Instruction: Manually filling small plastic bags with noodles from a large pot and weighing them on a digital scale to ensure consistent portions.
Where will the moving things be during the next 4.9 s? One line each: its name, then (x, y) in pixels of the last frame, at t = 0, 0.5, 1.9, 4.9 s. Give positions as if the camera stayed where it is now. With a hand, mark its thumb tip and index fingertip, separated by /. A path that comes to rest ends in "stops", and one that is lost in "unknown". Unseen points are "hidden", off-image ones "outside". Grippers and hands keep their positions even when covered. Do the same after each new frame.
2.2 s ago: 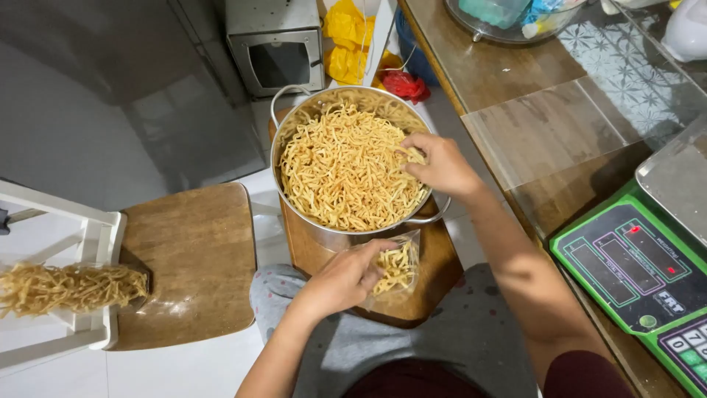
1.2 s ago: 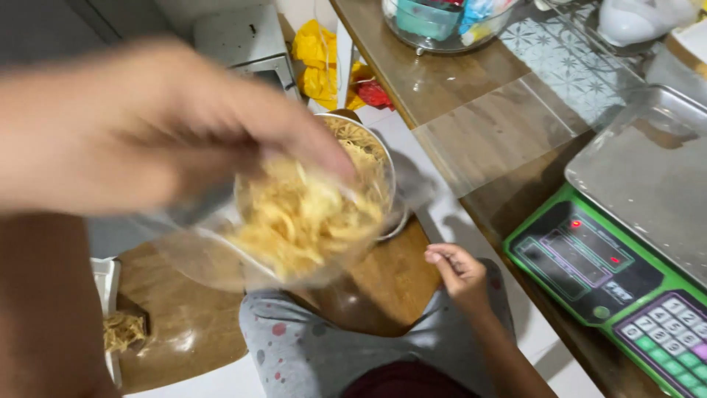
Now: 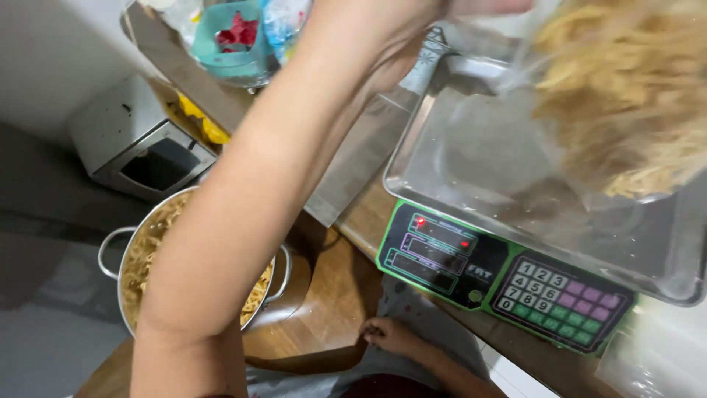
clear plastic bag of noodles: (624, 99) (560, 135) (569, 114) (569, 114)
left hand: (515, 15)/outside (412, 94)/(430, 70) (312, 188)/(326, 167) (246, 286)/(252, 257)
right hand: (366, 336)/(360, 333) (369, 338)/(363, 333) outside unknown

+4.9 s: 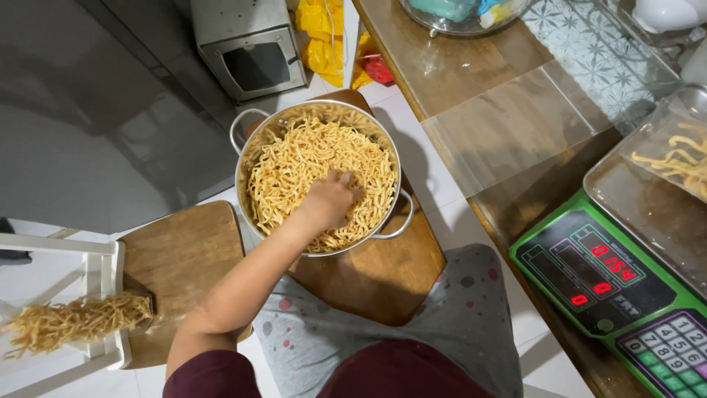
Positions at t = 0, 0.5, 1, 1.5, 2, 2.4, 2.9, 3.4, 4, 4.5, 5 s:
handful of noodles: hidden (323, 188) (323, 162) (561, 180) outside outside stops
handful of noodles: hidden hidden hidden hidden hidden hidden hidden hidden hidden (328, 203) (306, 178)
left hand: (344, 221)/(358, 197) (319, 196)/(332, 181) (311, 170)/(329, 155) (534, 160)/(539, 169) outside outside (467, 182)/(474, 160) (344, 221)/(343, 165) (320, 218)/(330, 204) (324, 222)/(342, 196) (298, 194)/(310, 172)

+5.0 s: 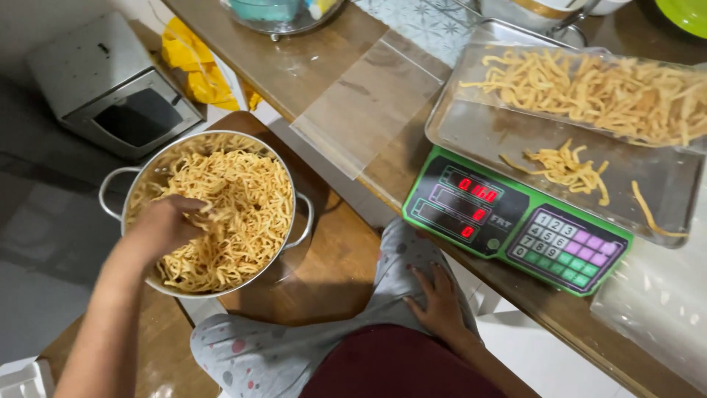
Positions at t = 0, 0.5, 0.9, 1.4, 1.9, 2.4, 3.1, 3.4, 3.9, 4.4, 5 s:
handful of noodles: (207, 216) (198, 213) (192, 140) (552, 100) (518, 130) (496, 150) stops
handful of noodles: hidden hidden hidden hidden hidden hidden hidden hidden (217, 243) (180, 218) (289, 125)
left hand: (198, 235)/(205, 209) (182, 227)/(192, 200) (195, 169)/(202, 144) (530, 117)/(532, 83) (559, 129)/(573, 136) (477, 121)/(495, 123) (221, 259)/(207, 233) (224, 267)/(209, 235) (215, 264)/(215, 246) (181, 230)/(178, 207) (274, 132)/(276, 114)
right hand: (406, 299)/(414, 270) (406, 299)/(414, 270) (407, 300)/(416, 270) (410, 298)/(419, 272) (411, 298)/(418, 270) (410, 296)/(418, 268) (383, 267)/(396, 236) stops

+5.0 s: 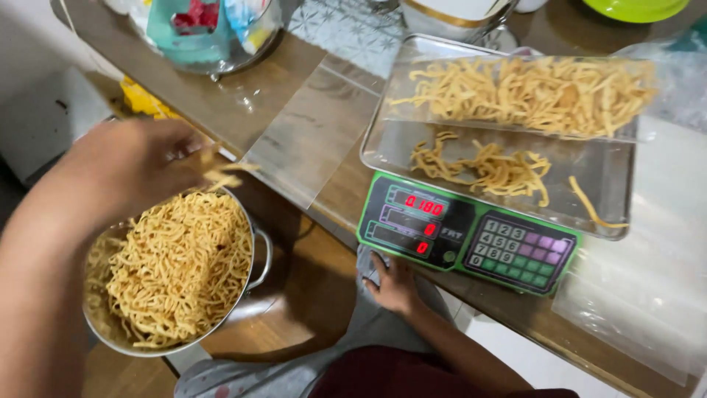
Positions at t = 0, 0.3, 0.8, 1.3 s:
handful of noodles: (218, 168) (446, 108) (545, 138) (509, 145)
left hand: (201, 179)/(202, 160) (427, 124)/(437, 95) (521, 118)/(543, 126) (332, 156)/(334, 135)

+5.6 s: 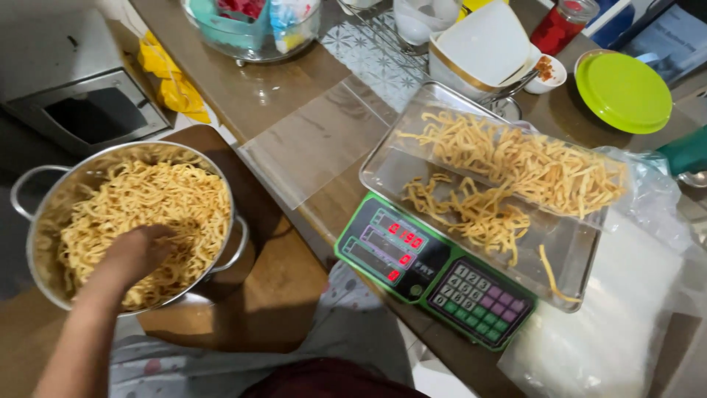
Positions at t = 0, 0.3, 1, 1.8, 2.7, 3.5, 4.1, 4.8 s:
smartphone: hidden hidden (320, 77) (331, 90) (307, 84) stops
handful of noodles: hidden hidden hidden hidden hidden hidden (194, 240) (151, 230)
left hand: (169, 248)/(173, 236) (170, 257)/(179, 240) (119, 297)/(129, 275) (173, 286)/(178, 239) (197, 258)/(190, 224) (186, 261)/(201, 226) (177, 260)/(200, 230) (144, 234)/(149, 228)

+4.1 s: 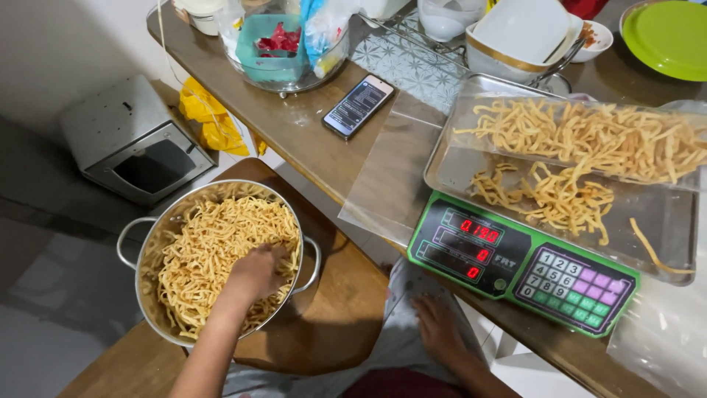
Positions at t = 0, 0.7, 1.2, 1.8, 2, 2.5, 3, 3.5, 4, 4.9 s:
smartphone: (359, 106) (359, 106) (359, 106) (359, 106) (359, 106) (359, 106) (359, 106) (359, 106) (359, 106) (369, 95)
handful of noodles: (283, 265) (248, 262) (223, 250) (499, 169) (661, 203) (624, 217) stops
left hand: (277, 286)/(290, 255) (247, 266)/(249, 261) (220, 254)/(222, 248) (491, 166)/(490, 171) (659, 184)/(646, 193) (663, 169)/(666, 182) (345, 123)/(352, 111) (330, 150)/(345, 123) (322, 153)/(324, 131) (377, 116)/(359, 84)
right hand: (418, 317)/(413, 300) (416, 305)/(412, 286) (415, 306)/(413, 286) (418, 307)/(415, 289) (420, 309)/(418, 289) (424, 308)/(420, 289) (422, 306)/(420, 288) (420, 304)/(416, 287) stops

